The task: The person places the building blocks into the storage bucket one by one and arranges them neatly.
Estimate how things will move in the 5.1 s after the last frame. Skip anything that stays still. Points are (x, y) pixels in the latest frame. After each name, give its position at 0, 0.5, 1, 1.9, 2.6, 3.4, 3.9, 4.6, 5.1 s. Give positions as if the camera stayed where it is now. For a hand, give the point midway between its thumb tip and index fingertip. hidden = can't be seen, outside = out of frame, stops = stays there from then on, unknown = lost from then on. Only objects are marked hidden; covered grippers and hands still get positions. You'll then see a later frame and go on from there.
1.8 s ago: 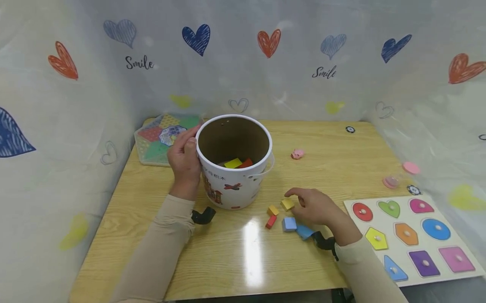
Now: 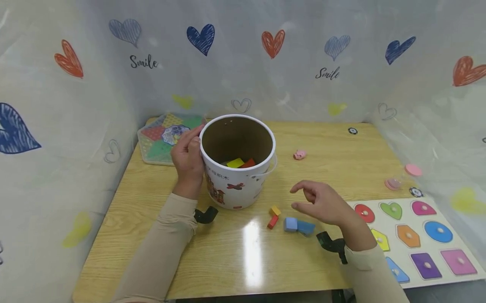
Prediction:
long blue block: (306, 227) (308, 211) (277, 149) (258, 150) hidden hidden hidden hidden hidden
light blue cube: (291, 224) (291, 224) (291, 224) (291, 224) (289, 223) (290, 168) (272, 148) (266, 150) hidden
right hand: (290, 199) (310, 215) (275, 157) (271, 154) (289, 224) (287, 173) (270, 155) (268, 157) (275, 182)

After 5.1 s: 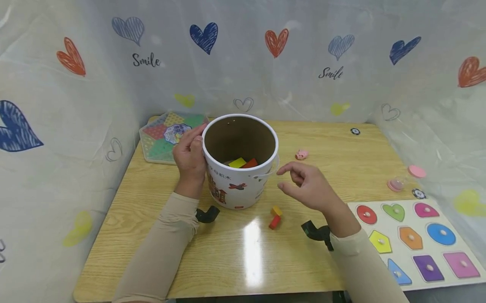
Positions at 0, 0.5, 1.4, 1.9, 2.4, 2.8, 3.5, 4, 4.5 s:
orange-yellow block: (277, 211) (277, 212) (286, 188) (284, 162) (266, 151) hidden hidden hidden hidden
small red block: (275, 222) (275, 222) (275, 222) (275, 222) (275, 222) (275, 222) (274, 221) (279, 199) (279, 175)
right hand: (277, 182) (275, 215) (283, 192) (280, 168) (267, 158) (278, 166) (272, 224) (278, 202) (280, 178)

